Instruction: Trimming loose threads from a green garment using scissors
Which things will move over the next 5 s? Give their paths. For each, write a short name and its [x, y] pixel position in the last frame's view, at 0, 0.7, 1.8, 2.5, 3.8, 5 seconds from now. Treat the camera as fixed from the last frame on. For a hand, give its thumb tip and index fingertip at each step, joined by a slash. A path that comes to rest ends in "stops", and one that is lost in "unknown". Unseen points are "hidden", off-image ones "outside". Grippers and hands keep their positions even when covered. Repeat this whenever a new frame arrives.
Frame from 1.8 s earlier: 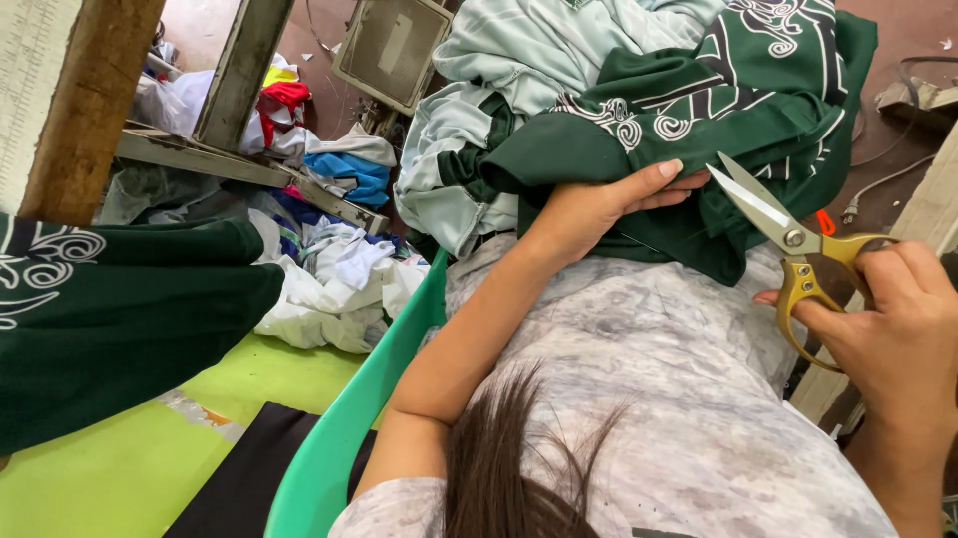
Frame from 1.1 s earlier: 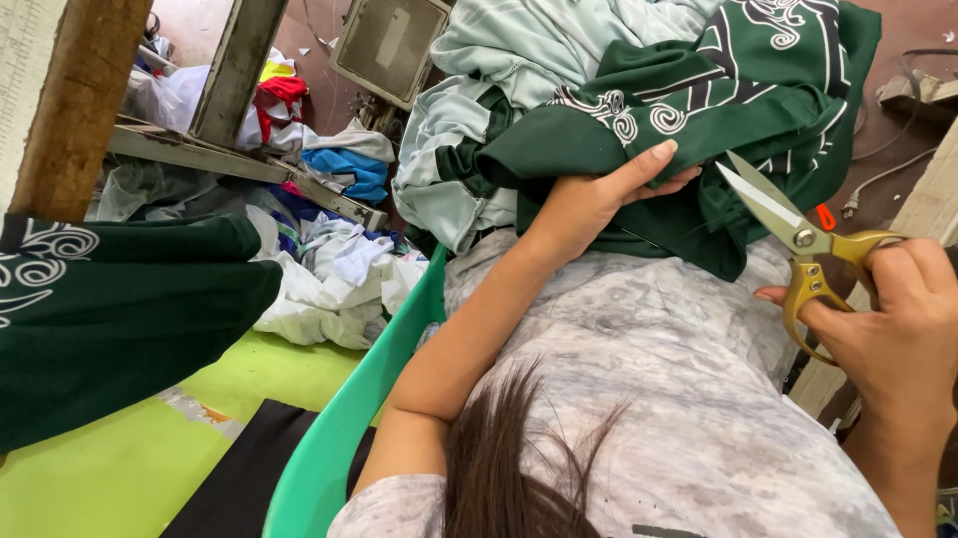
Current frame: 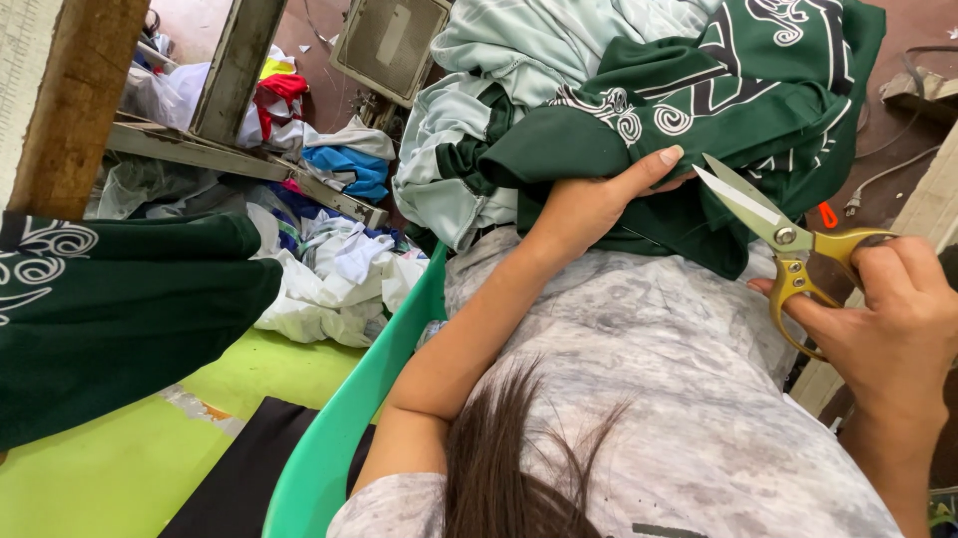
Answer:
gold-handled scissors: [787, 236] [809, 233] [765, 270] [791, 236] [844, 227] [796, 226]
left hand: [674, 155]/[684, 142] [669, 143]/[690, 128] [662, 137]/[679, 138] [681, 164]/[687, 147] [684, 131]/[694, 128] [716, 104]/[697, 105]
right hand: [773, 271]/[855, 283] [803, 267]/[857, 291] [771, 301]/[825, 302] [763, 278]/[857, 289] [849, 284]/[871, 290] [800, 281]/[786, 298]

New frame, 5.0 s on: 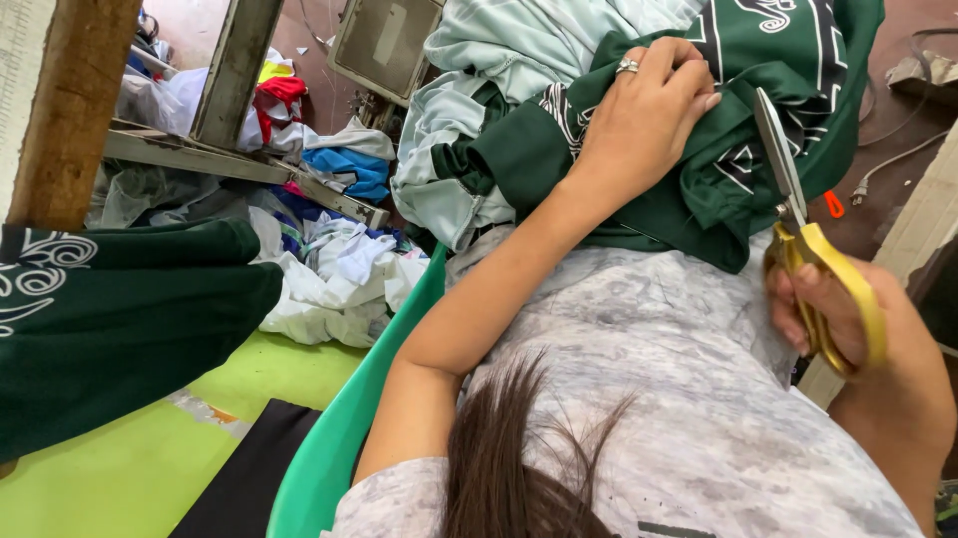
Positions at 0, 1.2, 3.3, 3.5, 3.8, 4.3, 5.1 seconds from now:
gold-handled scissors: [796, 217] [868, 203] hidden hidden hidden hidden hidden
dark green garment with white pattern: [716, 120] [717, 133] [737, 108] [737, 108] [727, 116] [725, 110] [713, 77]
left hand: [712, 96]/[692, 97] [694, 72]/[697, 74] [656, 174]/[663, 158] [657, 182]/[657, 175] [638, 158]/[636, 154] [637, 155]/[618, 167] [543, 45]/[526, 111]
right hand: [801, 273]/[787, 290] [927, 255]/[847, 307] unknown

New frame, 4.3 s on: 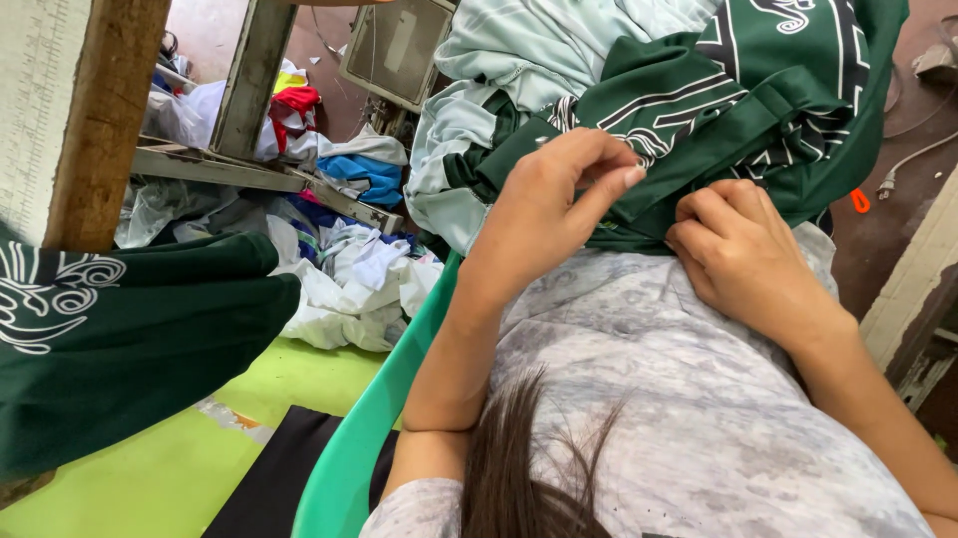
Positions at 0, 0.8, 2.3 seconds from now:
dark green garment with white pattern: [726, 120] [708, 93] [758, 66]
left hand: [633, 171]/[614, 183] [522, 80]/[510, 141] outside
right hand: [677, 236]/[678, 238] [807, 119]/[814, 121] unknown

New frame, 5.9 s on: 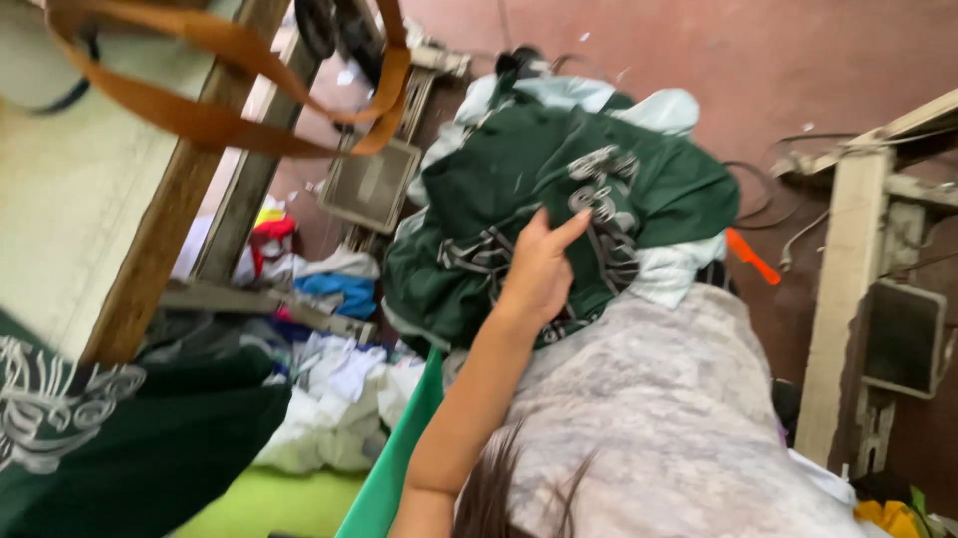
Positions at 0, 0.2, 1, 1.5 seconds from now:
dark green garment with white pattern: [561, 209] [546, 216] [543, 215] [535, 209]
left hand: [586, 215]/[577, 193] [562, 237]/[551, 223] [580, 233]/[582, 218] [559, 218]/[561, 228]
right hand: [926, 252]/[914, 231] [835, 257]/[825, 237] [597, 229]/[602, 234] [589, 242]/[608, 245]

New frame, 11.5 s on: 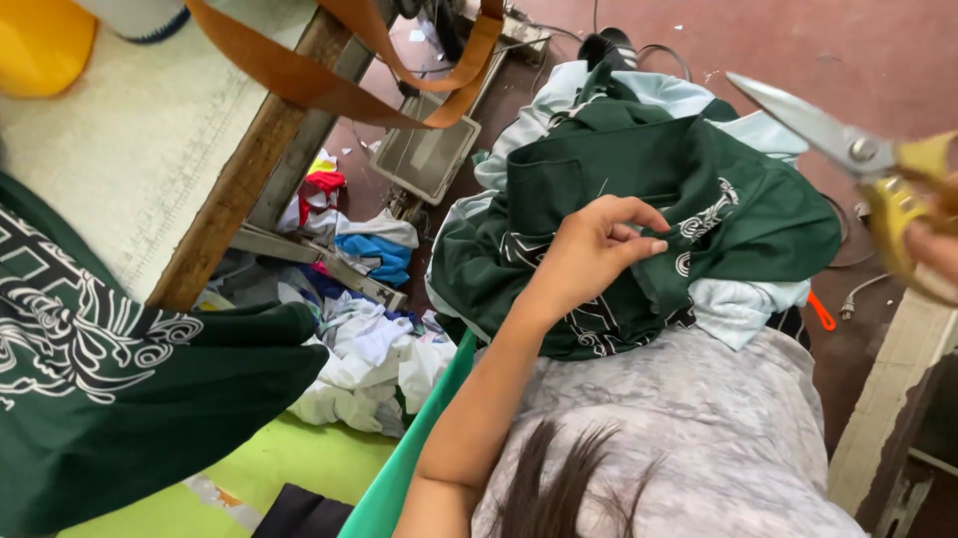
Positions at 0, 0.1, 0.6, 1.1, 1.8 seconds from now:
gold-handled scissors: [867, 152] [844, 205] [777, 285] [779, 288] [774, 300]
left hand: [661, 245]/[664, 235] [660, 235]/[666, 218] [659, 217]/[644, 190] [676, 237]/[649, 188] [665, 233]/[642, 188]
right hand: [915, 231]/[921, 209] [818, 257]/[876, 253] [743, 330]/[847, 338] [745, 325]/[827, 333] [730, 334]/[803, 336]

